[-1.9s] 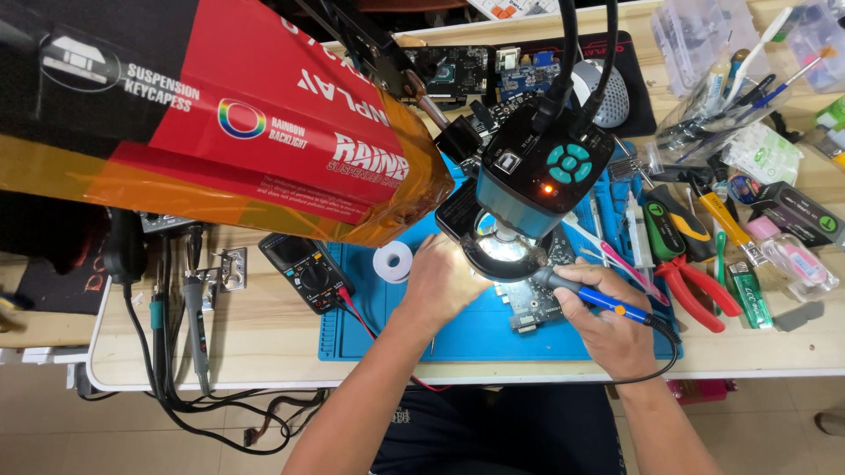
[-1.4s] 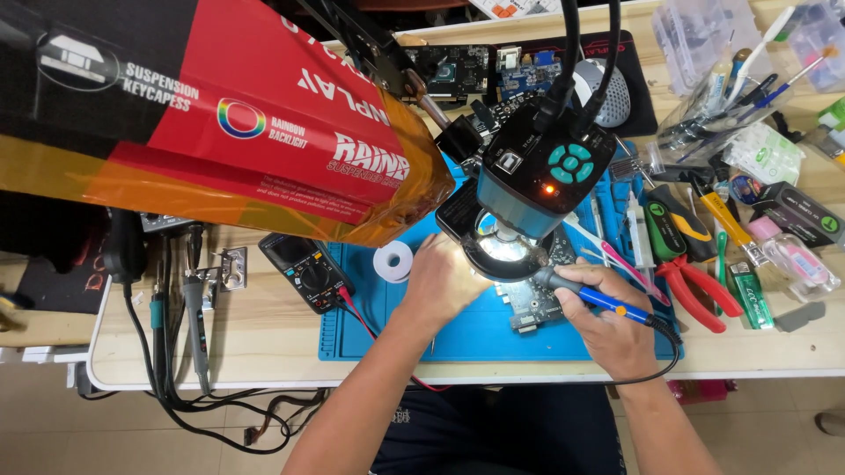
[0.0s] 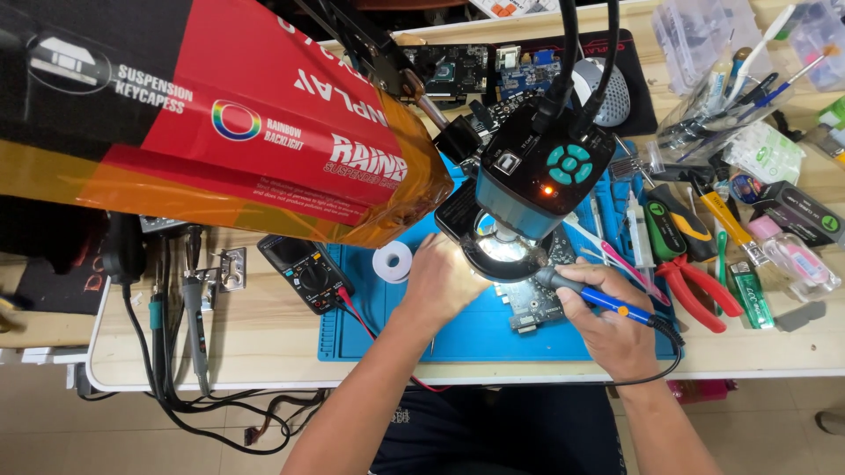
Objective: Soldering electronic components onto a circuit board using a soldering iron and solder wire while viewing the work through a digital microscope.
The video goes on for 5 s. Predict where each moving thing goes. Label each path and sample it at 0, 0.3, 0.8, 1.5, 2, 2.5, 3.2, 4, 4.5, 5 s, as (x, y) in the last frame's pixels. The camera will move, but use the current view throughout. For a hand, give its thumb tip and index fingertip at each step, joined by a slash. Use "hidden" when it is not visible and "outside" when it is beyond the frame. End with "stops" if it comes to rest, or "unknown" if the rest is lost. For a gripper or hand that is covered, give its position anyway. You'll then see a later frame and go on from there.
blue-handled soldering iron: (582, 290) (582, 291) (583, 291) (582, 291) (581, 292) (582, 292) (581, 292) (583, 291) (592, 296) (585, 341)
left hand: (496, 266)/(480, 250) (496, 265)/(479, 249) (496, 265)/(480, 249) (496, 267)/(480, 247) (495, 266)/(479, 247) (496, 266)/(478, 250) (496, 266)/(479, 250) (495, 264)/(479, 251) (483, 261)/(474, 254) (465, 257)/(464, 261)
right hand: (560, 285)/(562, 277) (557, 285)/(561, 277) (557, 285)/(560, 277) (558, 285)/(559, 277) (558, 287)/(559, 280) (559, 286)/(560, 280) (557, 285)/(559, 277) (559, 288)/(560, 279) (564, 282)/(571, 281) (563, 336)/(572, 325)

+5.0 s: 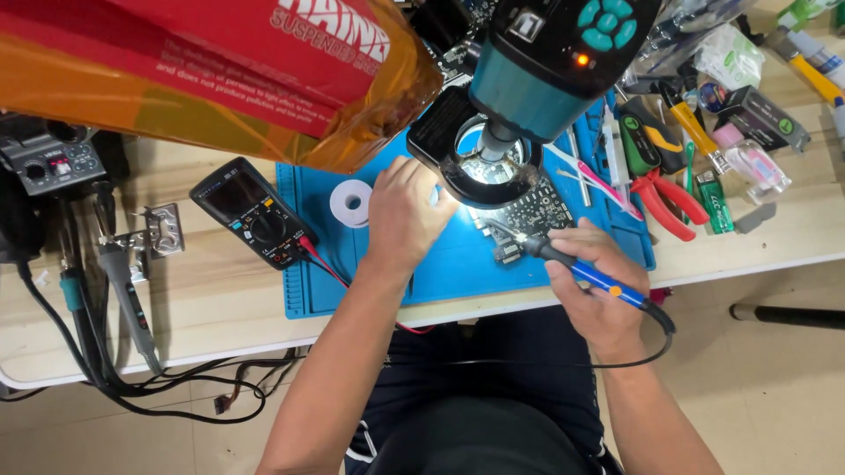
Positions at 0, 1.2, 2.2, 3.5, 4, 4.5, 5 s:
blue-handled soldering iron: (570, 263) (709, 341) (494, 347) (444, 309) stops
clear flux syringe: (614, 154) (614, 154) (614, 154) (589, 204) (550, 229) (525, 233) (524, 231)
left hand: (435, 189)/(435, 194) (432, 182)/(429, 199) (503, 372)/(505, 364) (444, 333)/(449, 325) stops
right hand: (548, 261)/(556, 248) (697, 333)/(699, 318) (571, 327)/(584, 303) (591, 263)/(610, 241) (591, 266)/(574, 232) (552, 262)/(538, 225) (549, 259)/(534, 224)

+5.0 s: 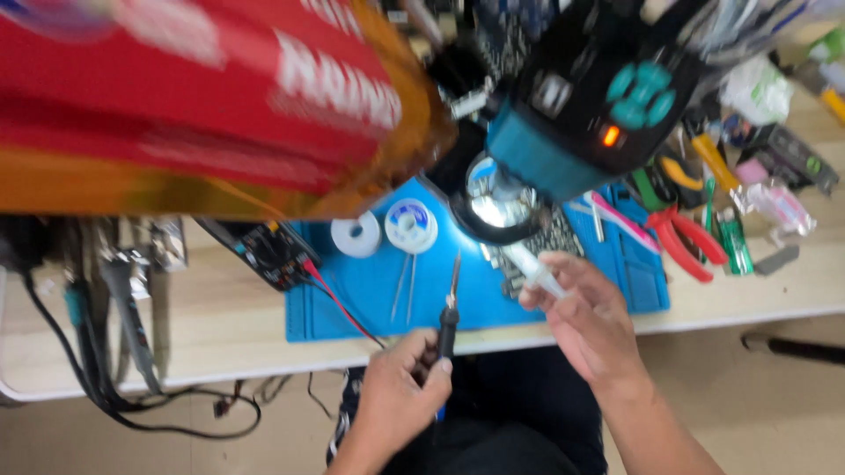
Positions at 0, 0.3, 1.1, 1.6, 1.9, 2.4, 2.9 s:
blue-handled soldering iron: (448, 336) (447, 331) (448, 331) (448, 331) (448, 330) (450, 336) (539, 367)
clear flux syringe: (533, 268) (532, 268) (529, 266) (529, 268) (530, 269) (620, 227) (719, 193)
left hand: (445, 364)/(446, 360) (446, 362)/(449, 357) (449, 361)/(451, 356) (447, 361)/(451, 355) (448, 362)/(450, 354) (452, 362)/(449, 362) (543, 403)/(543, 393)
right hand: (558, 299)/(544, 260) (551, 295)/(539, 261) (553, 295)/(540, 258) (551, 294)/(538, 259) (552, 294)/(538, 260) (611, 282)/(621, 237) (646, 288)/(662, 270)

